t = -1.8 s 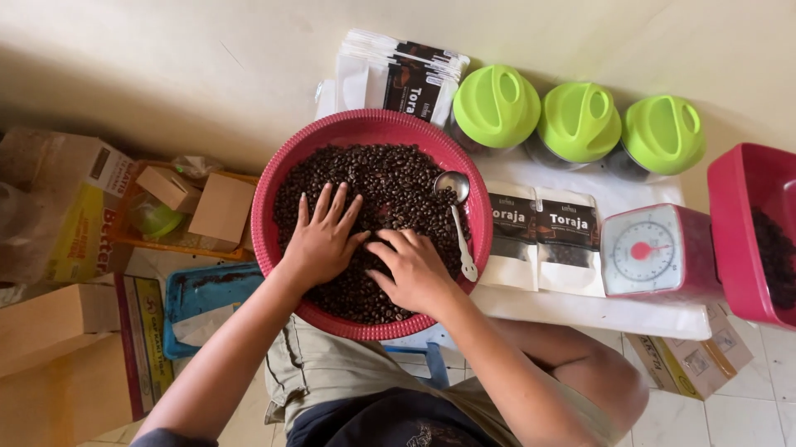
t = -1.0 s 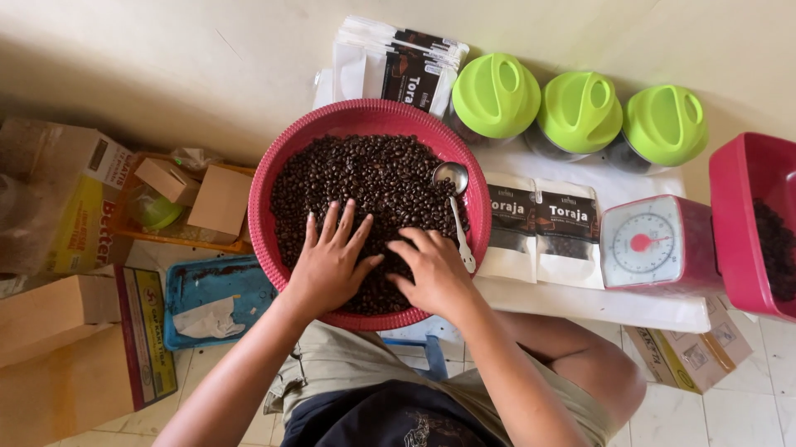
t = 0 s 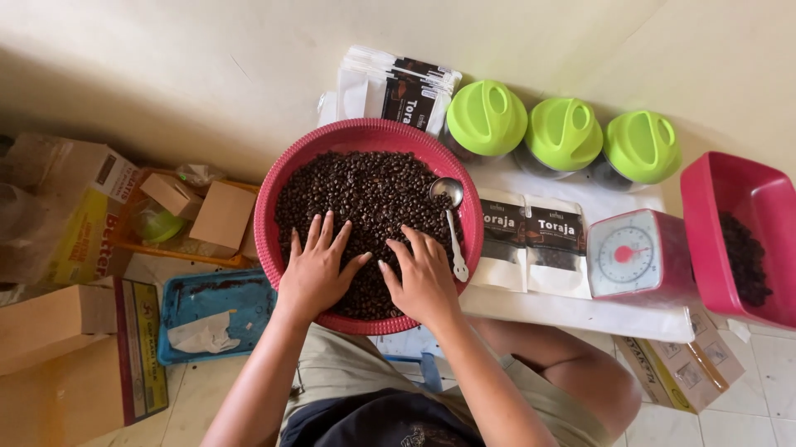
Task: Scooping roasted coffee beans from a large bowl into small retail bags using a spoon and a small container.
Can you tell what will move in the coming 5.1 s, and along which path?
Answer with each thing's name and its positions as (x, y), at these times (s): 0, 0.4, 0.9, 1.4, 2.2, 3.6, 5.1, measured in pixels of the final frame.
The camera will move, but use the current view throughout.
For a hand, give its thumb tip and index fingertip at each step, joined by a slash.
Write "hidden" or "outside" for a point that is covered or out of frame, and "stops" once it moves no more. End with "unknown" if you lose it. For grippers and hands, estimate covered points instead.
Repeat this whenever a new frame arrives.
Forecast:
left hand: (370, 258)/(350, 224) (367, 261)/(349, 229) (367, 264)/(348, 233) (366, 270)/(347, 238) (366, 271)/(347, 237) (378, 275)/(356, 231) (375, 274)/(354, 233)
right hand: (379, 263)/(388, 243) (382, 265)/(391, 239) (389, 269)/(392, 251) (397, 265)/(397, 252) (394, 264)/(397, 253) (405, 261)/(406, 249) (400, 261)/(405, 247)

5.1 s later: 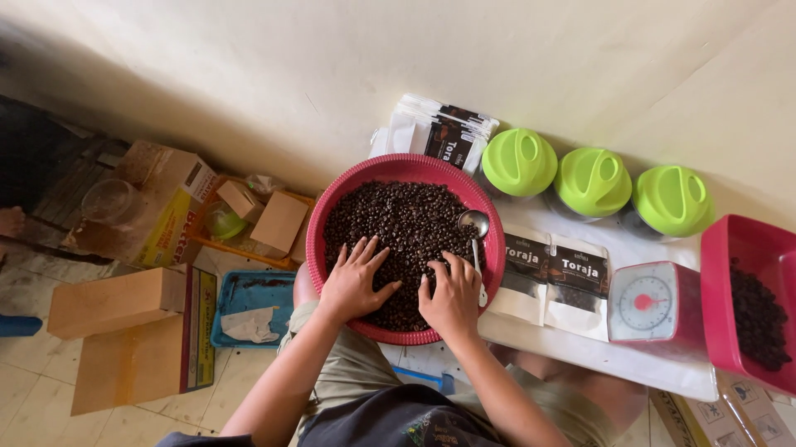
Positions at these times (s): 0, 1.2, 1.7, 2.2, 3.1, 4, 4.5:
white and black Toraja coffee pouch: (435, 140) (435, 140) (435, 140) (435, 140) (432, 138) (449, 138) (459, 217)
left hand: (401, 288)/(388, 251) (400, 283)/(390, 245) (397, 273)/(386, 237) (371, 246)/(367, 214) (370, 247)/(364, 216) (372, 211)/(372, 198) (442, 206)/(432, 201)
right hand: (425, 279)/(431, 267) (426, 279)/(429, 266) (427, 278)/(436, 254) (443, 208)/(445, 188) (456, 156)/(459, 133) (497, 137)/(501, 132) (499, 247)/(505, 233)

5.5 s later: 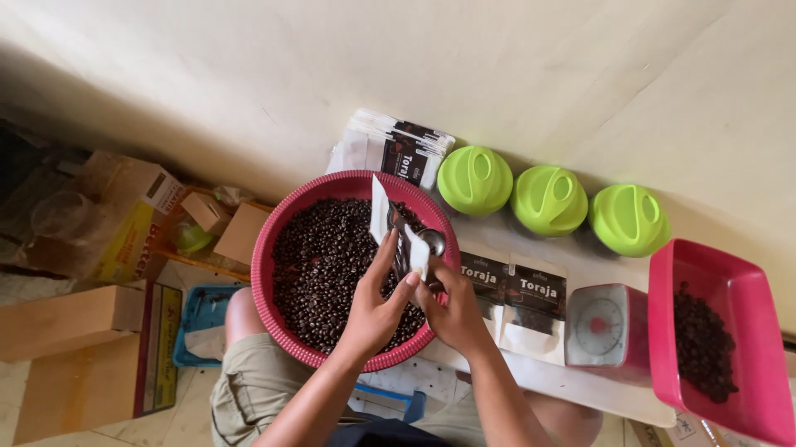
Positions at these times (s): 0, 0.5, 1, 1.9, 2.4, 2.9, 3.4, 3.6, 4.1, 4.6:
white and black Toraja coffee pouch: (399, 236) (342, 223) (354, 212) (392, 247) (399, 239) (406, 231) (363, 255) (369, 260) (355, 249) (357, 257)
left hand: (417, 271)/(395, 227) (338, 264)/(348, 228) (351, 234)/(353, 199) (381, 283)/(392, 276) (387, 269)/(378, 292) (392, 262)/(401, 272) (348, 238)/(379, 250) (355, 242)/(383, 253) (335, 223)/(384, 237) (340, 234)/(371, 245)
right hand: (413, 275)/(409, 266) (342, 281)/(345, 247) (355, 248)/(350, 237) (391, 278)/(389, 283) (404, 266)/(407, 281) (415, 264)/(417, 270) (397, 287)/(391, 286) (407, 267)/(406, 269) (368, 301)/(365, 279) (368, 290)/(383, 259)

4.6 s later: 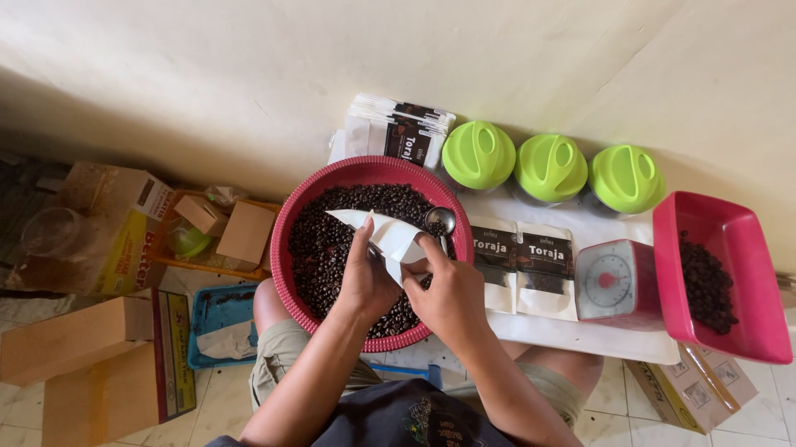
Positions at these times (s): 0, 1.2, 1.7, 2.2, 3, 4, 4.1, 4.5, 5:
white and black Toraja coffee pouch: (387, 241) (426, 250) (448, 249) (522, 268) (520, 269) (362, 259) (356, 257) (327, 254) (354, 261)
pink rectangular scale tray: (720, 274) (720, 274) (720, 274) (720, 274) (666, 250) (440, 229) (439, 230) (472, 213) (479, 210)
left hand: (368, 220)/(392, 229) (409, 288)/(395, 215) (461, 279)/(441, 208) (533, 297)/(517, 219) (534, 323)/(519, 222) (378, 309)/(370, 233) (372, 308)/(363, 230) (353, 293)/(308, 205) (374, 299)/(333, 218)
right hand: (402, 271)/(412, 240) (432, 276)/(446, 256) (496, 256)/(508, 234) (755, 375)/(774, 381) (685, 335)/(705, 313) (499, 247)/(490, 215) (495, 253)/(480, 223) (513, 250)/(509, 219) (515, 248)/(520, 225)

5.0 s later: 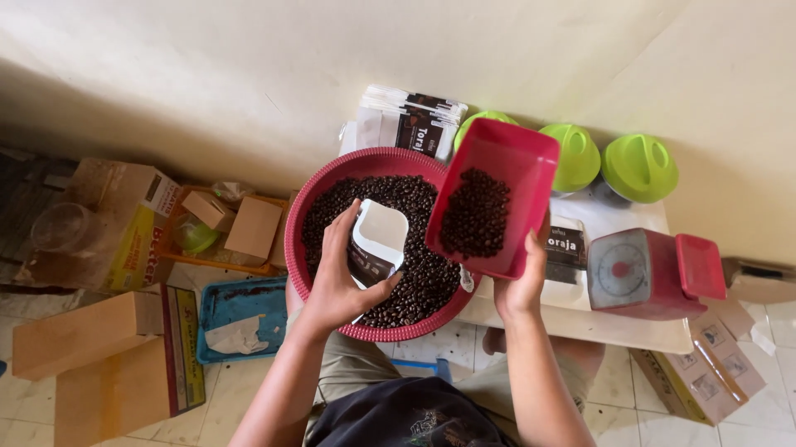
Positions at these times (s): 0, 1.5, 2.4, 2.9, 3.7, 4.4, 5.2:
white and black Toraja coffee pouch: (376, 246) (401, 243) (402, 244) (404, 245) (398, 244) (403, 240) (459, 213)
pink rectangular scale tray: (494, 199) (501, 148) (480, 155) (482, 155) (440, 156) (441, 165) (607, 227)
left hand: (397, 284)/(354, 203) (426, 277)/(396, 203) (427, 279)/(393, 204) (428, 276)/(395, 202) (426, 271)/(391, 200) (427, 267)/(386, 197) (485, 245)/(432, 170)
right hand: (532, 234)/(536, 212) (518, 212)/(560, 156) (487, 232)/(536, 172) (479, 241)/(538, 185) (455, 251)/(510, 194) (455, 264)/(521, 211) (632, 295)/(642, 270)

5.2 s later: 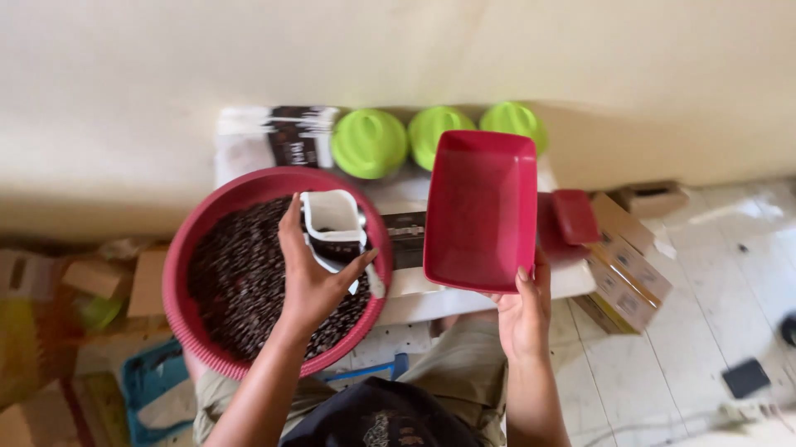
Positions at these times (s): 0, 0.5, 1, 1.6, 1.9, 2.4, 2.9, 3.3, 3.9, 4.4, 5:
white and black Toraja coffee pouch: (335, 233) (376, 230) (326, 240) (350, 236) (368, 236) (367, 254) (371, 248) (362, 258) (344, 264) (344, 273) (337, 293)
pink rectangular scale tray: (481, 211) (608, 219) (609, 204) stops
left hand: (370, 259)/(293, 197) (407, 262)/(342, 191) (361, 265)/(289, 209) (391, 259)/(308, 197) (400, 265)/(323, 201) (376, 254)/(362, 264) (365, 258)/(358, 280) (358, 257)/(356, 275) (351, 267)/(341, 275) (350, 260)/(345, 271) (333, 260)/(338, 263)
right hand: (522, 268)/(530, 240) (676, 281)/(645, 257) (691, 251)/(654, 238) (470, 290)/(483, 266) (377, 262)/(372, 250) (362, 275)/(369, 266) (369, 258)/(373, 269) (364, 256)/(374, 275) (347, 257)/(348, 279) (354, 255)/(347, 268) (338, 259)/(340, 268)

